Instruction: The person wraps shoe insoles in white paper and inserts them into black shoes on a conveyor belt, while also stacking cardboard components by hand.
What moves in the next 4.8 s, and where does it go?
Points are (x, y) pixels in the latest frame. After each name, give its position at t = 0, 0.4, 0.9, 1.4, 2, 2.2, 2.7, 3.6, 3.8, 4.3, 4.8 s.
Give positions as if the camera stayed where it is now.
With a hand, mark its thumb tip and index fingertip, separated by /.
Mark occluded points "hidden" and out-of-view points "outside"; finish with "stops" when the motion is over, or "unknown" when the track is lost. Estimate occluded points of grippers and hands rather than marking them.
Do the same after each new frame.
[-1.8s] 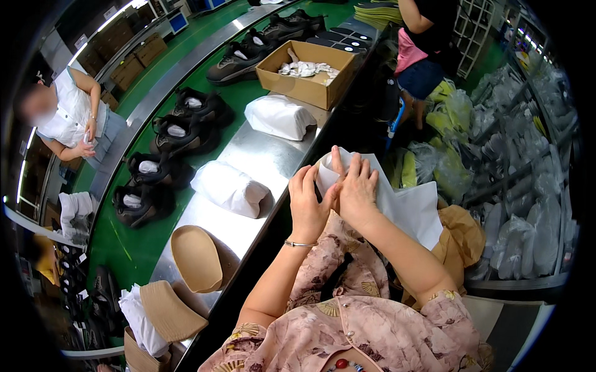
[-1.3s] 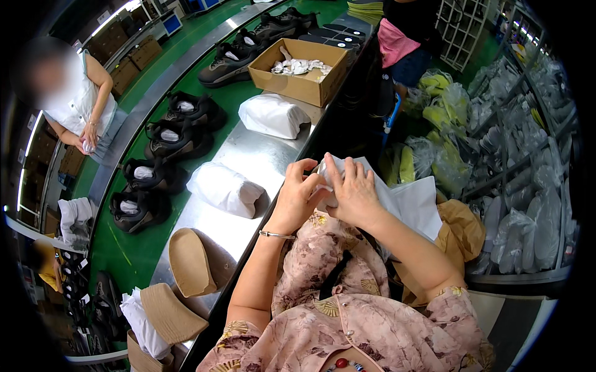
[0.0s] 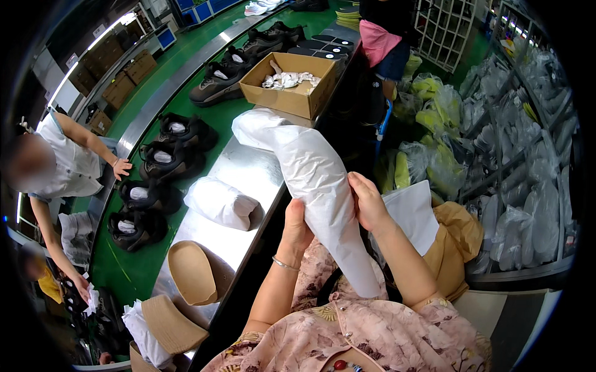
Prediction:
white paper-wrapped shoe insert: (319, 181) (317, 174) (311, 180) (299, 167) (262, 170) (255, 172) (277, 180) (285, 134) (276, 126) (280, 133) (260, 125)
left hand: (298, 200)/(318, 184) (285, 189)/(322, 174) (305, 183)/(322, 176) (286, 173)/(312, 162) (250, 184)/(279, 163) (244, 187)/(274, 163) (271, 198)/(298, 172) (270, 139)/(236, 135) (245, 100)/(226, 106) (249, 116)/(246, 122) (262, 177)/(228, 156)
right hand: (351, 175)/(339, 177) (353, 168)/(338, 168) (362, 190)/(347, 170) (342, 193)/(353, 180) (313, 186)/(323, 181) (317, 186)/(314, 171) (326, 173)/(313, 173) (305, 160)/(324, 128) (286, 143)/(299, 109) (284, 150)/(296, 121) (285, 144)/(291, 124)

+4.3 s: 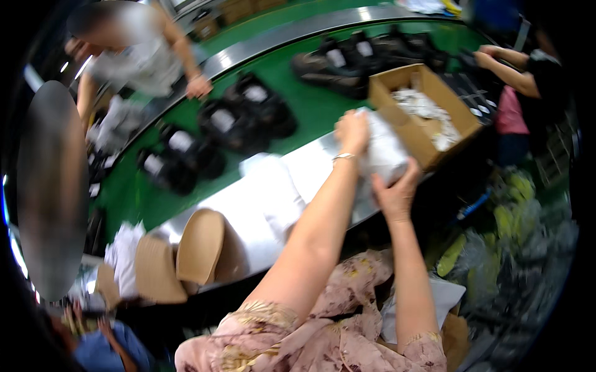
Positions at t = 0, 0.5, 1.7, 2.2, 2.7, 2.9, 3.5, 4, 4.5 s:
white paper-wrapped shoe insert: (382, 149) (371, 136) (378, 139) stops
brown molded cardboard shoe insert: (200, 246) (200, 246) (313, 278) (389, 275) (400, 271) (403, 276) (396, 247) (380, 248) (364, 248)
white wrapping paper sheet: hidden hidden hidden (424, 304) (420, 302) (422, 301) (407, 302) (376, 288) (353, 305)
left hand: (363, 113)/(355, 115) (348, 246)/(327, 216) (260, 272)/(275, 250) (360, 265)/(368, 259) (377, 261)/(382, 258) (382, 266)/(384, 264) (377, 260)/(381, 257) (347, 276)/(356, 269) (341, 282)/(354, 268)
right hand: (378, 177)/(410, 157) (387, 183)/(408, 166) (301, 313)/(355, 280) (410, 292)/(423, 292) (406, 292)/(408, 291) (413, 296)/(412, 296) (370, 315)/(373, 317) (322, 312)/(323, 312) (350, 286)/(375, 261)

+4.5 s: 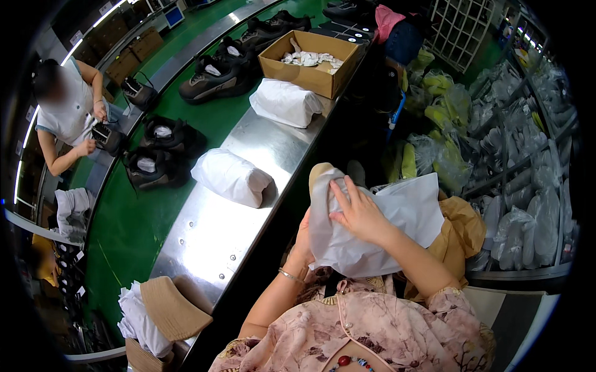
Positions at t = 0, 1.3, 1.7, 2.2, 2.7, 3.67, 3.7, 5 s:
white wrapping paper sheet: (346, 228) (358, 232) (354, 231) (353, 162) (345, 172) (330, 174) (330, 172) (327, 161)
left hand: (324, 217)/(326, 201) (333, 227)/(334, 212) (323, 217)/(335, 209) (333, 185)/(338, 173) (328, 184)/(333, 173) (302, 161)/(325, 154) (301, 160)/(324, 153) (294, 162)/(319, 147)
right hand: (334, 216)/(336, 182) (347, 209)/(342, 185) (339, 240)/(336, 183) (341, 187)/(341, 142) (377, 168)/(363, 170) (396, 230)/(381, 170) (392, 249)/(382, 178) (358, 181)/(357, 175)

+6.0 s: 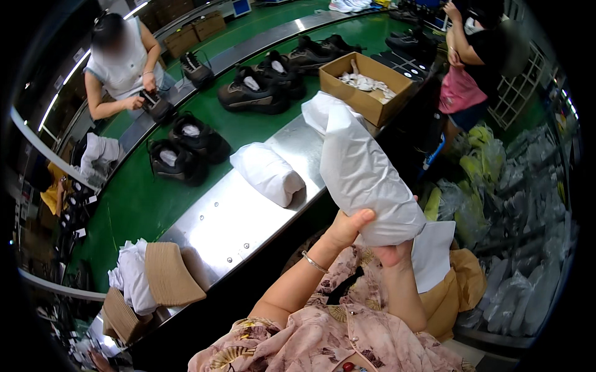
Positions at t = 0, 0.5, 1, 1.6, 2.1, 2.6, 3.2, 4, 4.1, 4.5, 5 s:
white wrapping paper sheet: (368, 181) (303, 180) (276, 167) (295, 172) (285, 173) stops
empty clear plastic bag: hidden hidden hidden hidden hidden (395, 365) outside outside outside outside outside
left hand: (370, 211)/(372, 185) (306, 203)/(303, 182) (243, 135)/(250, 139) (277, 138)/(277, 145) (248, 221)/(238, 206) (351, 235)/(355, 227) (400, 256)/(403, 252) (408, 305)/(413, 303) (400, 336)/(405, 335) (394, 337)/(398, 335) (397, 327)/(400, 326)
right hand: (415, 199)/(386, 186) (319, 230)/(355, 191) (287, 194)/(308, 156) (300, 194)/(328, 168) (381, 216)/(405, 199) (365, 349)/(368, 349) outside (367, 364)/(373, 363) outside outside outside

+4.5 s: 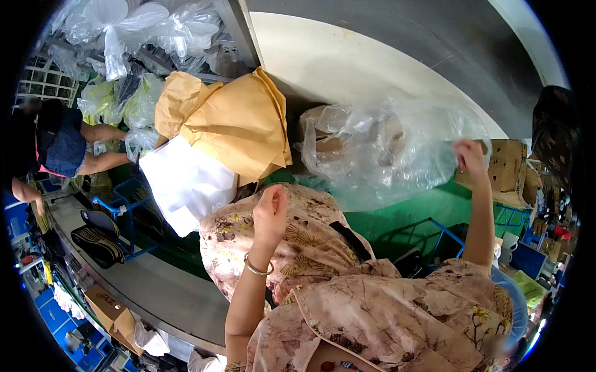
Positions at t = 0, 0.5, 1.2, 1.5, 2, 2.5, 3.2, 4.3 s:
clear plastic bag of cardboard inserts: (321, 138) (321, 138) (330, 141) (332, 144) (326, 149) (316, 169) (311, 175) (313, 138)
stack of brown cardboard inserts: hidden (321, 150) (321, 150) (321, 150) (321, 150) (321, 150) (312, 160) (346, 169)
left hand: (285, 195)/(281, 188) (271, 197)/(268, 190) (300, 176)/(294, 171) (313, 179)/(307, 176) (309, 192)/(306, 195) (280, 205)/(279, 210) (267, 204)/(259, 197) (278, 191)/(275, 182)
right hand: (458, 148)/(458, 150) (385, 173)/(387, 157) (318, 178)/(314, 173) (318, 193)/(316, 191) (317, 136)/(320, 146) (343, 107)/(339, 112) (323, 159)/(324, 147) (376, 149)/(380, 153)

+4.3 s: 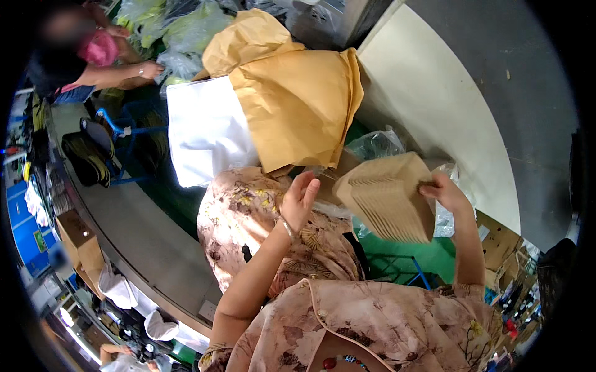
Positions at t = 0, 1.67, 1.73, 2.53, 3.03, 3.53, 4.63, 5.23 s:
white paper-wrapped shoe insert: (116, 287) (116, 287) (116, 287) (116, 287) (115, 290) (108, 335) (71, 285) (89, 285)
stack of brown cardboard inserts: (391, 195) (185, 363) (187, 363) (185, 359) (188, 359) (188, 359) (188, 359) hidden
black shoe: hidden (93, 329) (93, 329) (93, 329) (93, 329) (93, 329) (104, 286) (103, 282)
left hand: (314, 185)/(311, 173) (201, 364)/(176, 357) (208, 364)/(181, 356) (206, 365)/(181, 358) outside (107, 347)/(106, 322) (88, 287)/(92, 299) (94, 288)/(96, 288)
right hand: (418, 186)/(418, 191) (167, 329)/(163, 326) (115, 304)/(108, 303) (105, 280)/(92, 279) (122, 279)/(106, 261) (123, 334)/(107, 315) (71, 272)/(61, 264) (94, 280)/(84, 275)

